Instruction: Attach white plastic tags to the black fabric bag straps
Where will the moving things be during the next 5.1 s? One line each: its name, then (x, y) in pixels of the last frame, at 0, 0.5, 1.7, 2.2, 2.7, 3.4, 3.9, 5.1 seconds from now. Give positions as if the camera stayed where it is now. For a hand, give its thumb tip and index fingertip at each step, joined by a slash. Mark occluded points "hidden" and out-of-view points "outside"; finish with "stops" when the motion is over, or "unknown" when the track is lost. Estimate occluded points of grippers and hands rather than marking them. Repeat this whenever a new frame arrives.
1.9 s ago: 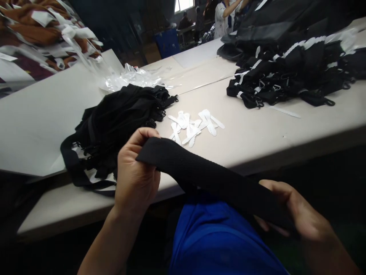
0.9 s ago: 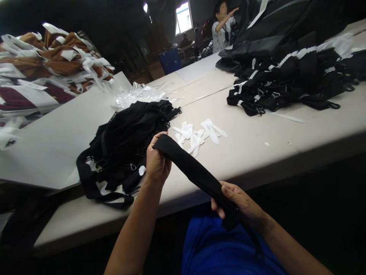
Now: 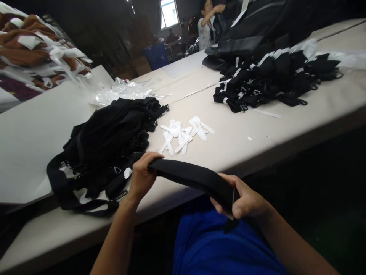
black fabric bag strap: (194, 176) (218, 162) (201, 177) (179, 178) (183, 182) (189, 187) (187, 187) (184, 170)
white plastic tag: hidden hidden hidden hidden (199, 129) (174, 180) (176, 178) (187, 172)
left hand: (157, 165)/(164, 159) (206, 185)/(207, 165) (211, 188)/(207, 168) (181, 178)/(188, 181) unknown
right hand: (236, 217)/(208, 191) (230, 147)/(222, 154) (204, 164)/(197, 161) (201, 136)/(200, 143) (198, 124)/(200, 123) (188, 184)/(194, 193) (195, 184)/(194, 183) (190, 169)/(182, 171)

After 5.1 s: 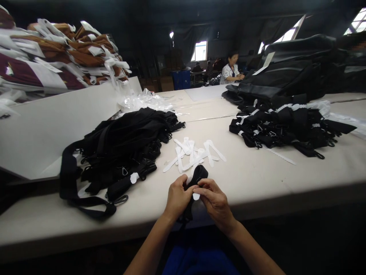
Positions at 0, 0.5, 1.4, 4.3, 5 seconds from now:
black fabric bag strap: (193, 191) (196, 192) (197, 196) (248, 132) (248, 132)
white plastic tag: (196, 195) (192, 181) (191, 181) (247, 128) (247, 128)
left hand: (195, 185)/(188, 189) (190, 178)/(193, 184) (188, 184)/(193, 180) (151, 180)/(151, 180) (125, 134)/(133, 131)
right hand: (200, 192)/(192, 191) (194, 181)/(190, 183) (192, 181)/(194, 186) (242, 134)/(240, 130) (238, 148)/(234, 148)

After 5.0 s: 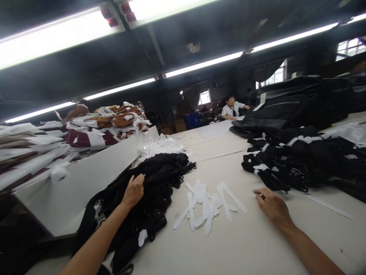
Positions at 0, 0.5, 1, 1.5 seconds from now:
black fabric bag strap: (142, 176) (143, 199) outside outside

